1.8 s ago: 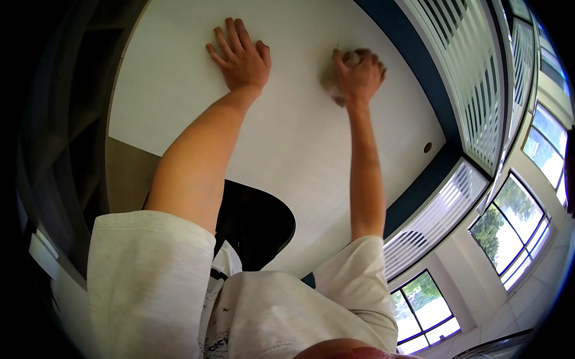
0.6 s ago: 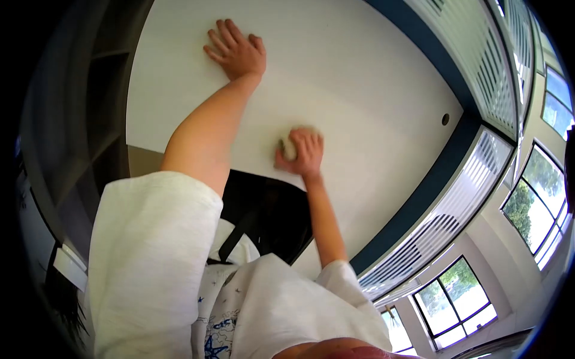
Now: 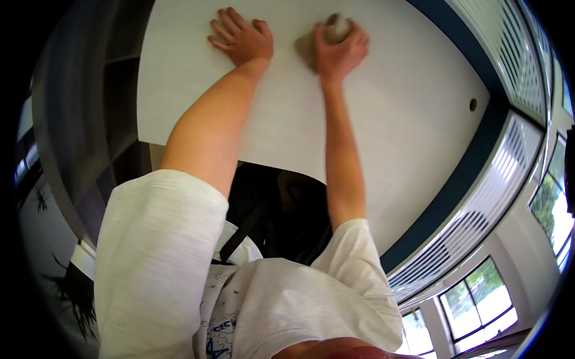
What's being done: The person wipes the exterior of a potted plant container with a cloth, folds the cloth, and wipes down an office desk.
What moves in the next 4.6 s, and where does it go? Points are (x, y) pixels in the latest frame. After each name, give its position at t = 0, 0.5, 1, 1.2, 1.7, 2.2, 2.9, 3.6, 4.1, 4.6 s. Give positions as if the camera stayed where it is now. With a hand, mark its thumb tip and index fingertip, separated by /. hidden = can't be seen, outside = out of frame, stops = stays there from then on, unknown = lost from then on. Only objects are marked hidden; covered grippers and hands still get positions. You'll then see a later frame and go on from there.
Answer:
beige cleaning cloth: (327, 38) (305, 112) (337, 56) (314, 141) (342, 91) (311, 111) (297, 83) (312, 34) (310, 32) (260, 90)
left hand: (255, 20)/(230, 8) (247, 22)/(220, 12) (245, 20)/(218, 9) (245, 20)/(219, 9) (245, 24)/(218, 13) (241, 16)/(215, 7) (247, 24)/(220, 12) (177, 36)/(166, 28) (138, 51)/(143, 59) (141, 48)/(145, 56)
right hand: (319, 25)/(348, 21) (301, 103)/(320, 94) (337, 40)/(363, 40) (311, 132)/(334, 129) (347, 73)/(359, 73) (312, 99)/(335, 99) (292, 74)/(306, 65) (307, 19)/(328, 13) (304, 18)/(322, 12) (256, 78)/(278, 68)

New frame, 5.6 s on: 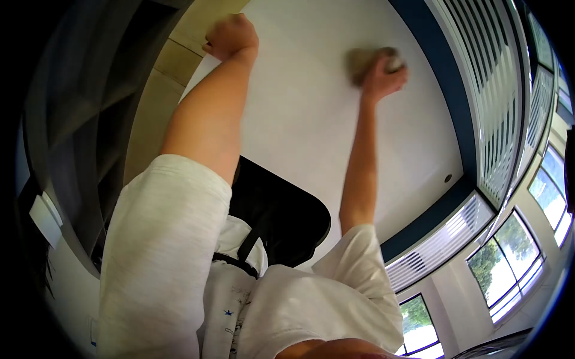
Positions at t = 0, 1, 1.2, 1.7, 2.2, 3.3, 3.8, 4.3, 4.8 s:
beige cleaning cloth: (371, 64) (396, 64) (367, 60) (269, 157) (324, 26) (283, 152) (380, 138) (354, 68) (289, 98)
left hand: (235, 16)/(229, 26) (232, 17)/(226, 28) (233, 17)/(225, 27) (234, 17)/(226, 26) (239, 19)/(233, 29) (228, 16)/(222, 27) (235, 16)/(231, 27) (244, 15)/(241, 26) (256, 17)/(247, 25)
right hand: (383, 54)/(400, 60) (413, 58)/(420, 73) (375, 46)/(391, 56) (264, 150)/(276, 136) (327, 7)/(347, 6) (276, 147)/(298, 137) (385, 129)/(395, 122) (369, 57)/(384, 71) (280, 91)/(308, 84)

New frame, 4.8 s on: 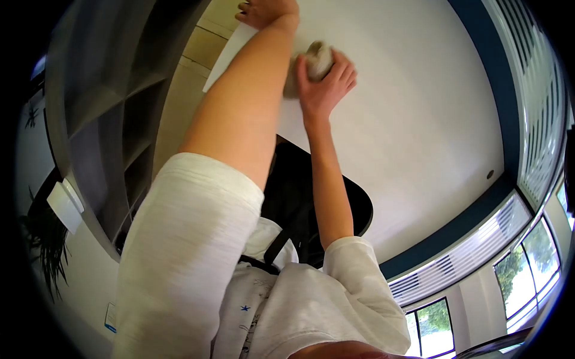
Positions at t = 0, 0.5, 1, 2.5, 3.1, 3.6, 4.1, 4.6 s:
beige cleaning cloth: (311, 66) (375, 152) (299, 3) outside (288, 2) (367, 24) (400, 35) (400, 35)
left hand: outside outside outside (255, 6)/(246, 13) outside/(234, 4) outside/(237, 3) stops
right hand: (299, 59)/(332, 49) (375, 145)/(391, 134) outside outside outside (360, 19)/(398, 26) (208, 84)/(221, 38) (227, 56)/(235, 22)

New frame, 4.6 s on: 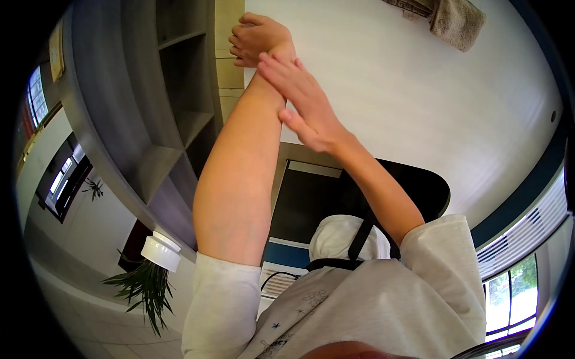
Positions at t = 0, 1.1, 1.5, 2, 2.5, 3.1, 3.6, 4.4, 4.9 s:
beige cleaning cloth: (445, 18) (445, 18) (445, 18) outside (489, 83) (428, 1) outside (418, 48) outside
left hand: (240, 23)/(247, 31) (240, 20)/(248, 27) (242, 20)/(252, 29) (239, 19)/(246, 30) (240, 18)/(244, 28) (243, 19)/(248, 30) (243, 14)/(244, 26) (237, 18)/(243, 30) (250, 16)/(250, 25)
right hand: (276, 113)/(261, 67) (266, 105)/(290, 53) (306, 94)/(297, 65) (414, 6)/(482, 10) (459, 93)/(500, 78) (397, 17)/outside outside (392, 63)/(412, 49) outside

